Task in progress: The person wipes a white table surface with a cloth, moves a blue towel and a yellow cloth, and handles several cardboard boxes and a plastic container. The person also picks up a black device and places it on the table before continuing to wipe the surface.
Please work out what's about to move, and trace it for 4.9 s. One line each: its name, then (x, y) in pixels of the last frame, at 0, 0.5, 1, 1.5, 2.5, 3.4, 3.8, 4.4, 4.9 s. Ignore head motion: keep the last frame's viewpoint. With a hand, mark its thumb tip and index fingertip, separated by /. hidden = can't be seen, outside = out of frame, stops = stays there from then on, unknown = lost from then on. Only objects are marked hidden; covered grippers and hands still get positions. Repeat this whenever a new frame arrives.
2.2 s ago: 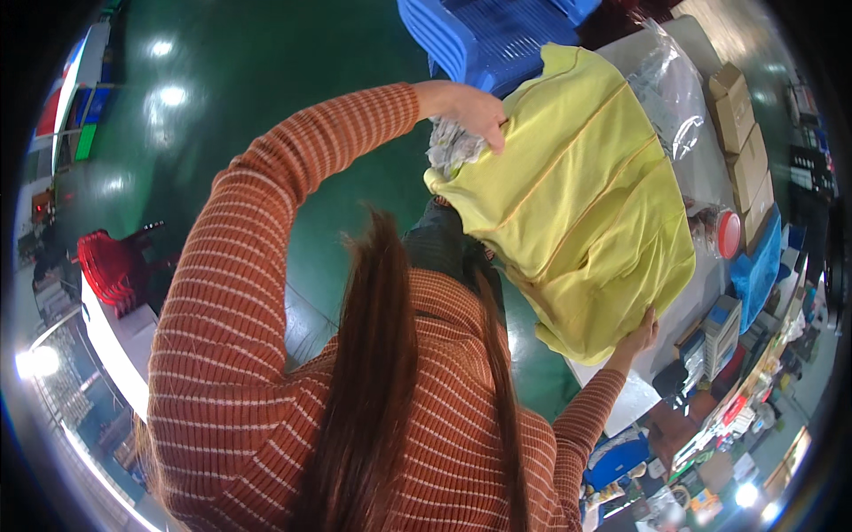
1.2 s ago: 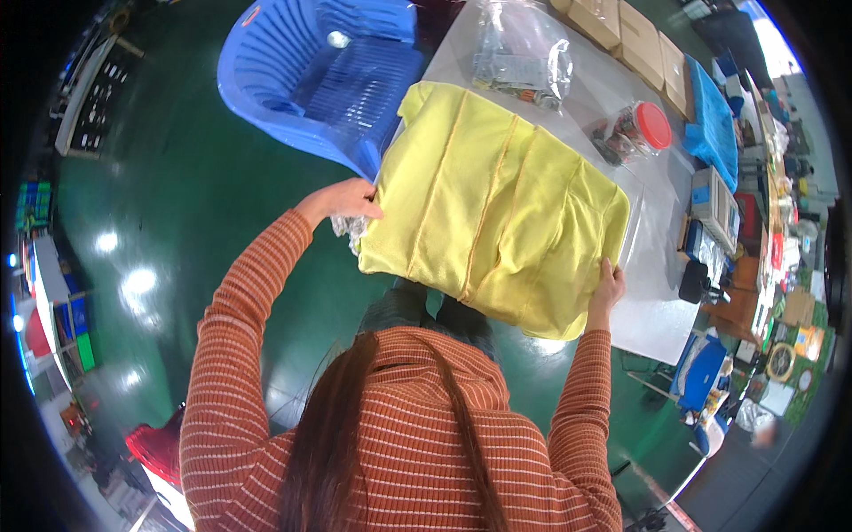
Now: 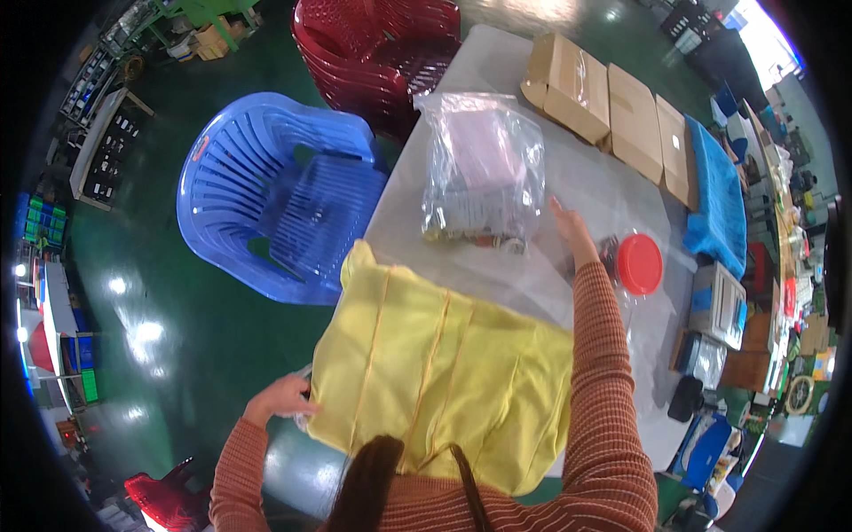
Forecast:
crumpled grey-white rag: (304, 396) (299, 393) (301, 400) (299, 406) (268, 433) (168, 384) (196, 398) (154, 109) (219, 75)
clear plastic bag with pink contents: (482, 170) (471, 171) (467, 201) (480, 218) (480, 218) hidden hidden hidden hidden
clear jar with red lid: (628, 263) (628, 263) (628, 263) (628, 263) (564, 301) (184, 409) hidden hidden hidden
left hand: (317, 410)/(315, 399) (319, 419)/(315, 406) (316, 416)/(312, 405) (315, 415)/(312, 403) (252, 420)/(256, 418) (152, 375)/(160, 377) (189, 397)/(192, 402) (165, 96)/(165, 102) (224, 67)/(222, 70)
right hand: (550, 202)/(560, 217) (504, 147)/(507, 155) (517, 188)/(506, 196) (546, 236)/(565, 213) (563, 320)/(579, 252) (156, 176)/(141, 142) (120, 89)/(119, 81) (276, 117)/(279, 117) outside

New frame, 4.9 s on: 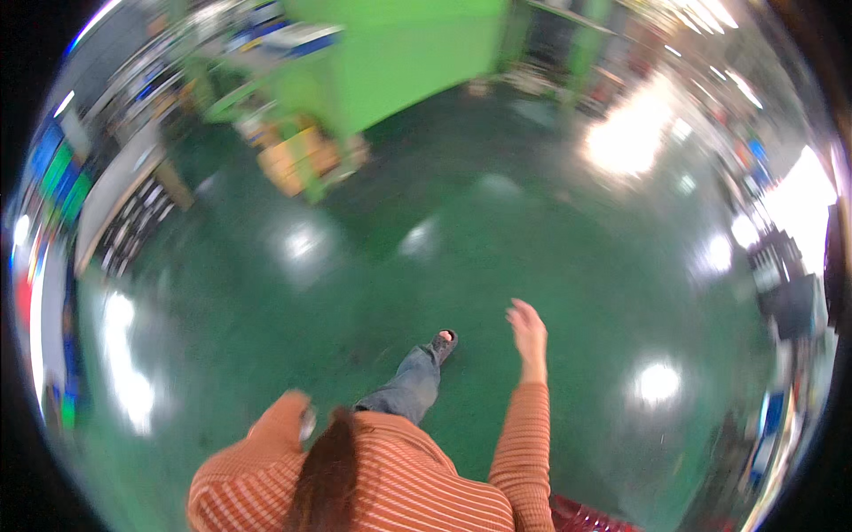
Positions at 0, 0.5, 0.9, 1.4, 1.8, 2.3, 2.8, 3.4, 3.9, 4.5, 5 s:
crumpled grey-white rag: (307, 422) (545, 198) (606, 205) (664, 172) (682, 167) (697, 162) (701, 150) (703, 130) (699, 125) (706, 116) (710, 109)
left hand: (315, 402)/(309, 400) (549, 194)/(540, 194) (613, 198)/(606, 199) (667, 169)/(663, 170) (688, 169)/(685, 169) (698, 161)/(696, 161) (702, 149)/(700, 149) (704, 128)/(702, 129) (703, 131)/(700, 131) (706, 115)/(705, 116) (709, 108)/(709, 109)
right hand: (515, 321)/(517, 311) (576, 438)/(575, 442) (686, 225)/(685, 226) (697, 273)/(697, 277) (726, 210)/(725, 211) (724, 207)/(724, 209) (733, 173)/(733, 174) (728, 179)/(728, 181) (723, 132)/(723, 131) (724, 153)/(724, 154) (717, 118)/(717, 118)

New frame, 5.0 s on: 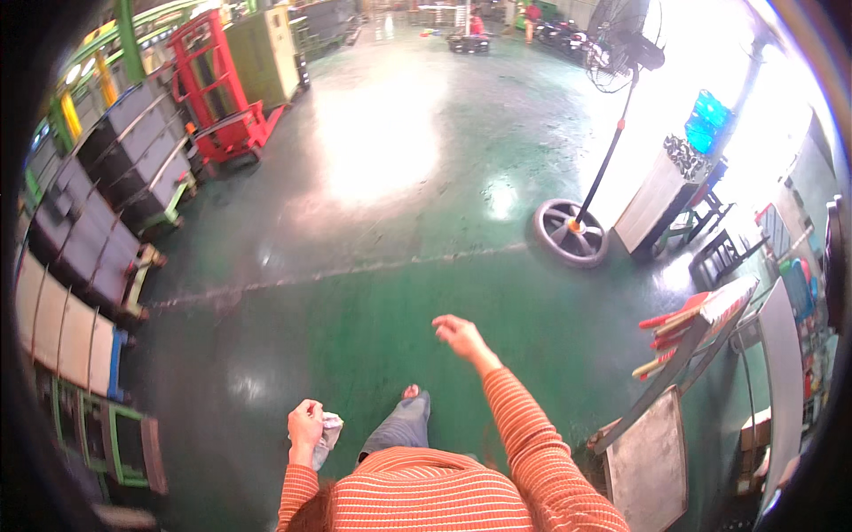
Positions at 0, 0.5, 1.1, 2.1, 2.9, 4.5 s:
crumpled grey-white rag: (326, 435) (453, 140) (494, 78) (600, 69) hidden (702, 121)
left hand: (327, 399)/(327, 401) (448, 134)/(447, 136) (495, 74)/(494, 76) (599, 66)/(598, 67) (621, 94)/(619, 94) (702, 119)/(700, 119)
right hand: (458, 331)/(453, 323) (560, 315)/(564, 319) (532, 124)/(531, 127) (625, 124)/(626, 127) (667, 113)/(667, 115) unknown

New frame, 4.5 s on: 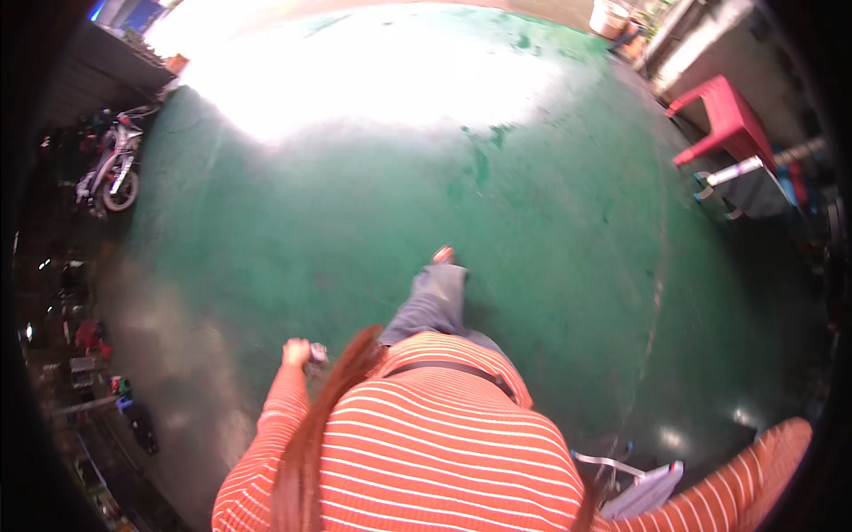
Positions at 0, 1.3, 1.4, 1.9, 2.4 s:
crumpled grey-white rag: (317, 355) outside outside outside outside
left hand: (306, 344)/(302, 347) outside outside outside outside

